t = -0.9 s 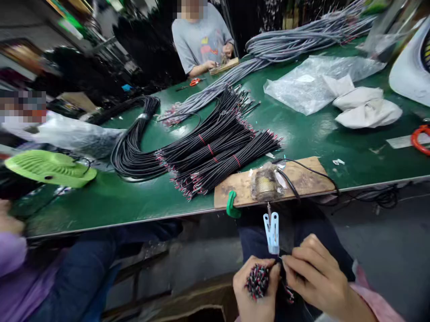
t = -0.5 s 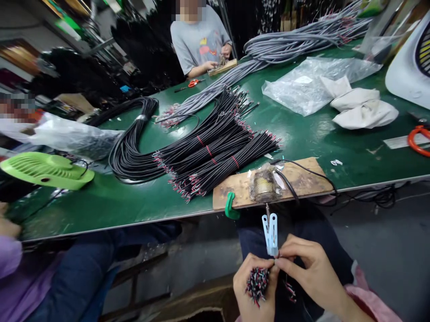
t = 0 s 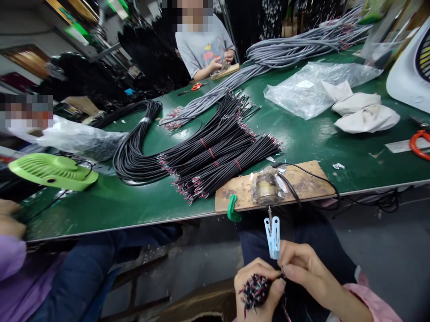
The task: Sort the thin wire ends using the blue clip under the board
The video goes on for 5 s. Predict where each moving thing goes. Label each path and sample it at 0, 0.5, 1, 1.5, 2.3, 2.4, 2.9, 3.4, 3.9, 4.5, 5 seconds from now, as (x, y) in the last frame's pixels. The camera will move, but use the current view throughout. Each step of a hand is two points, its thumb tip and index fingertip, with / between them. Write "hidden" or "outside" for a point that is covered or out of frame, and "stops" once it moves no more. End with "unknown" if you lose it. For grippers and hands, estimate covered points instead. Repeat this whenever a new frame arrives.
bundle of black cables with thin colored wire ends: (255, 292) (246, 292) (250, 287) (260, 282) (261, 281) (261, 281) (257, 280) (254, 283) (253, 281) (253, 285) (244, 284)
left hand: (284, 280)/(283, 285) (272, 266)/(271, 276) (278, 268)/(275, 273) (284, 277)/(278, 284) (278, 278)/(264, 276) (277, 279)/(260, 272) (276, 271)/(267, 276) (278, 277)/(276, 281) (277, 274)/(274, 277) (283, 279)/(281, 281) (276, 265)/(274, 270)
right hand: (284, 267)/(287, 278) (270, 217)/(263, 236) (286, 219)/(273, 240) (274, 274)/(273, 279) (282, 260)/(281, 271) (282, 266)/(278, 272) (284, 265)/(286, 279) (282, 267)/(279, 277) (282, 269)/(279, 270) (283, 249)/(285, 258) (275, 219)/(267, 240)

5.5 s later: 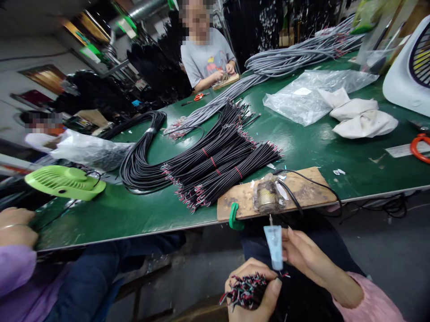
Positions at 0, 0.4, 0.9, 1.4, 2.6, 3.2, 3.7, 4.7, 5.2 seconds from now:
bundle of black cables with thin colored wire ends: (247, 292) (261, 295) (252, 291) (255, 284) (249, 292) (263, 290) (257, 295) stops
left hand: (278, 276)/(277, 281) (285, 285)/(278, 300) (281, 286)/(275, 293) (284, 284)/(278, 288) (278, 280)/(280, 286) (285, 286)/(273, 287) (282, 283)/(280, 295) (283, 285)/(282, 297) (284, 290)/(286, 300)
right hand: (285, 229)/(274, 250) (281, 285)/(277, 286) (285, 275)/(286, 287) (286, 271)/(286, 286) (289, 225)/(278, 243) (284, 272)/(287, 286) (289, 275)/(292, 284) (282, 285)/(280, 278) (290, 286)/(289, 296)

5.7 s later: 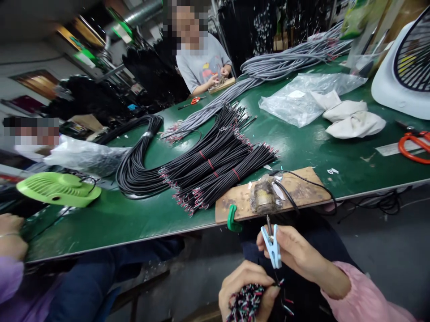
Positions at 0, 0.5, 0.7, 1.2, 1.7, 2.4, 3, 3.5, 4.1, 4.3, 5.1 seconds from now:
bundle of black cables with thin colored wire ends: (246, 302) (246, 289) (247, 295) (262, 286) (257, 292) (258, 295) (254, 295) (257, 295) (257, 290) (255, 291) (258, 293)
left hand: (279, 285)/(275, 288) (275, 271)/(276, 280) (278, 281)/(277, 289) (289, 291)/(280, 261) (282, 290)/(274, 293) (282, 292)/(274, 290) (283, 291)/(281, 294) (280, 289)/(276, 290) (277, 281)/(272, 281) (277, 278)/(269, 280) (286, 282)/(280, 286)
right hand: (274, 229)/(259, 242) (282, 224)/(270, 244) (276, 244)/(273, 251) (278, 295)/(276, 292) (281, 266)/(287, 286) (287, 277)/(287, 289) (285, 276)/(282, 281) (283, 269)/(282, 277) (292, 279)/(280, 276) (293, 286)/(282, 285) (281, 278)/(284, 285)

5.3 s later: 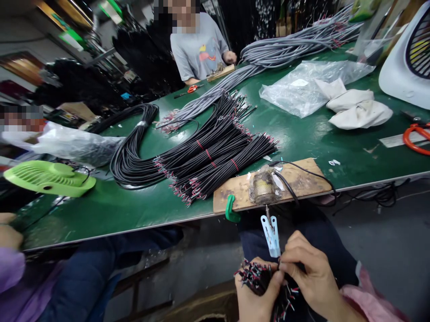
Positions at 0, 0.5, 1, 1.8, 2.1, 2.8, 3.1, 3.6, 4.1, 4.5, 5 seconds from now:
bundle of black cables with thin colored wire ends: (255, 277) (255, 282) (251, 284) (244, 270) (244, 279) (248, 277) (249, 279) (247, 276) stops
left hand: (280, 269)/(276, 271) (280, 272)/(282, 280) (275, 265)/(274, 272) (271, 260)/(270, 266) (273, 267)/(274, 277) (272, 271)/(268, 276) (275, 273)/(272, 282) (274, 269)/(270, 278) stops
right hand: (281, 260)/(282, 271) (282, 259)/(287, 266) (279, 257)/(287, 273) (276, 214)/(262, 232) (280, 230)/(276, 236) (283, 262)/(285, 275) (284, 261)/(279, 267) (285, 256)/(281, 269) (281, 261)/(278, 271) (276, 262)/(277, 271) (282, 257)/(278, 264)

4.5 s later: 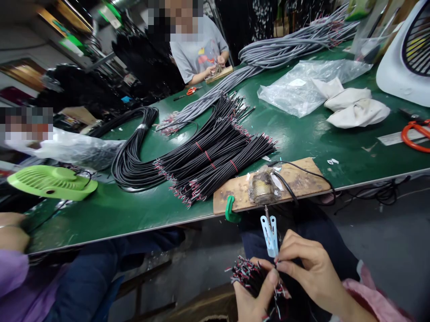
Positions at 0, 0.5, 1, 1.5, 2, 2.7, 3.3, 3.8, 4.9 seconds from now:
bundle of black cables with thin colored wire ends: (248, 275) (246, 274) (246, 274) (246, 272) (247, 274) (252, 281) (243, 270) (246, 280) (252, 283)
left hand: (275, 269)/(271, 276) (275, 266)/(272, 276) (276, 266)/(272, 276) (274, 264)/(271, 273) (272, 266)/(270, 273) (284, 279)/(281, 278) (274, 262)/(272, 263) (272, 273)/(274, 282) (278, 270)/(274, 275)
right hand: (276, 262)/(277, 271) (282, 257)/(278, 264) (282, 256)/(277, 260) (282, 255)/(276, 263) (279, 260)/(275, 264) (280, 245)/(283, 251) (271, 219)/(260, 236) (284, 237)/(283, 241) (287, 261)/(287, 271)

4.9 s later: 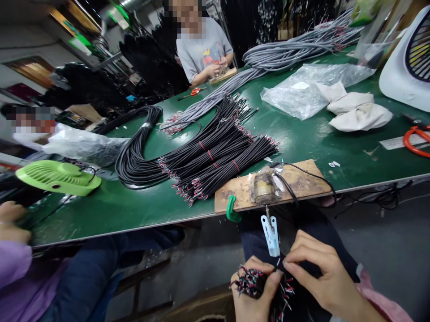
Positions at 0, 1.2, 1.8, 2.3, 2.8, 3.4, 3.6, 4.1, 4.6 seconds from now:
bundle of black cables with thin colored wire ends: (251, 283) (248, 279) (244, 274) (247, 286) (256, 278) (253, 282) (255, 282) (250, 284) (254, 281)
left hand: (277, 270)/(273, 275) (279, 279)/(274, 280) (277, 266)/(272, 264) (277, 277)/(277, 280) (281, 272)/(269, 280) (274, 276)/(267, 282) (275, 277)/(270, 284) (271, 277)/(270, 285) (273, 273)/(270, 279)
right hand: (286, 262)/(286, 271) (282, 249)/(282, 261) (271, 217)/(258, 233) (280, 238)/(277, 243) (272, 259)/(279, 273) (280, 263)/(276, 271) (281, 263)/(278, 273) (281, 262)/(279, 270) (283, 278)/(277, 283)

